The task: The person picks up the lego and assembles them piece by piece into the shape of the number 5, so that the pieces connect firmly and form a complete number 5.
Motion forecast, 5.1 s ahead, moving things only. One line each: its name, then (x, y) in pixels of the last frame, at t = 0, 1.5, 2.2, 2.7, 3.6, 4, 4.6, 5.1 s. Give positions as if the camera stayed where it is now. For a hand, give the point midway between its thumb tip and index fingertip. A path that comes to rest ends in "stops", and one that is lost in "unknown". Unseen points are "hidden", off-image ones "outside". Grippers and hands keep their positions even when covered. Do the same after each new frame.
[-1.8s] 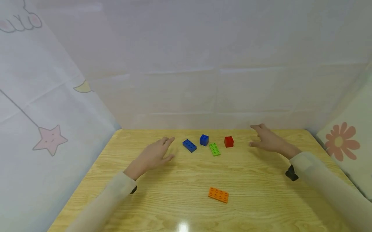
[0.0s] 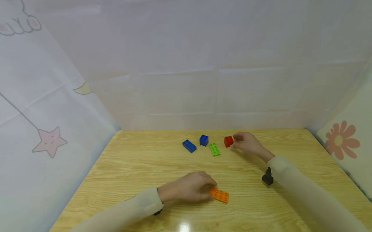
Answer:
flat orange lego plate: (219, 195) (217, 182) stops
red square lego brick: (228, 142) (229, 142) (229, 143) (232, 148) (226, 171) (224, 174) (223, 178) (223, 178)
left hand: (210, 192) (209, 182) stops
right hand: (227, 141) (225, 140) (225, 143) (229, 147) (223, 171) (221, 173) (220, 179) (220, 181)

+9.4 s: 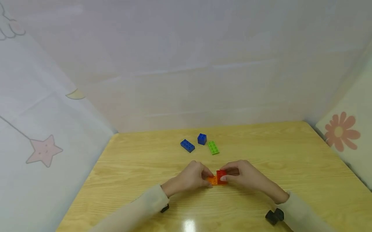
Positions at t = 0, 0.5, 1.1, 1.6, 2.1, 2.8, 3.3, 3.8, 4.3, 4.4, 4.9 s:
long blue lego brick: (188, 146) (188, 146) (188, 146) (188, 146) (188, 146) (189, 147) (189, 147) (193, 153) (200, 160) (201, 163) (208, 169)
left hand: (209, 182) (203, 166) (188, 147) (186, 146) (186, 147) (185, 148) (186, 148) (188, 153) (195, 161) (196, 163) (203, 168)

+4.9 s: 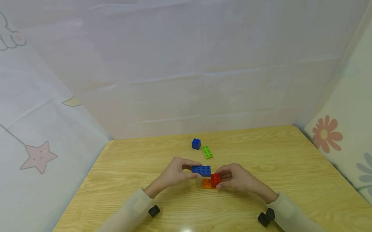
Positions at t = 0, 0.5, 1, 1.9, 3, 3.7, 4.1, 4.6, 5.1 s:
long blue lego brick: (201, 171) (208, 175) (211, 176) stops
left hand: (197, 171) (204, 175) (207, 177) (208, 176) (208, 177) (208, 178) (209, 177) (196, 154) (191, 142)

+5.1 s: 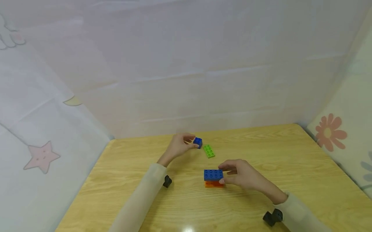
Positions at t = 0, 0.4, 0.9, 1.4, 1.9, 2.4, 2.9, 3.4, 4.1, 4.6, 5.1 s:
blue square lego brick: (198, 142) (198, 142) (198, 142) (198, 143) (195, 141) (197, 143) (203, 155) (208, 164) (210, 169) stops
left hand: (193, 141) (194, 140) (193, 142) (194, 142) (192, 140) (194, 142) (199, 153) (205, 166) (207, 169) stops

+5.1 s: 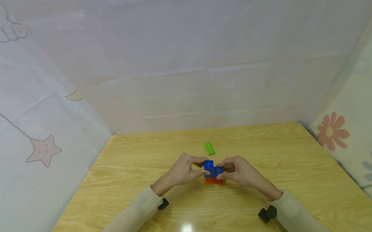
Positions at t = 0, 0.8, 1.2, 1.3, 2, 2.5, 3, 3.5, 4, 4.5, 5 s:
flat lime green lego plate: (210, 148) (210, 148) (210, 148) (210, 148) (210, 148) (210, 148) (210, 148) (211, 146) (210, 147) (214, 141) (217, 139)
right hand: (212, 172) (213, 172) (213, 172) (213, 173) (211, 154) (207, 148) (205, 152) (205, 153) (207, 152) (209, 143) (213, 140)

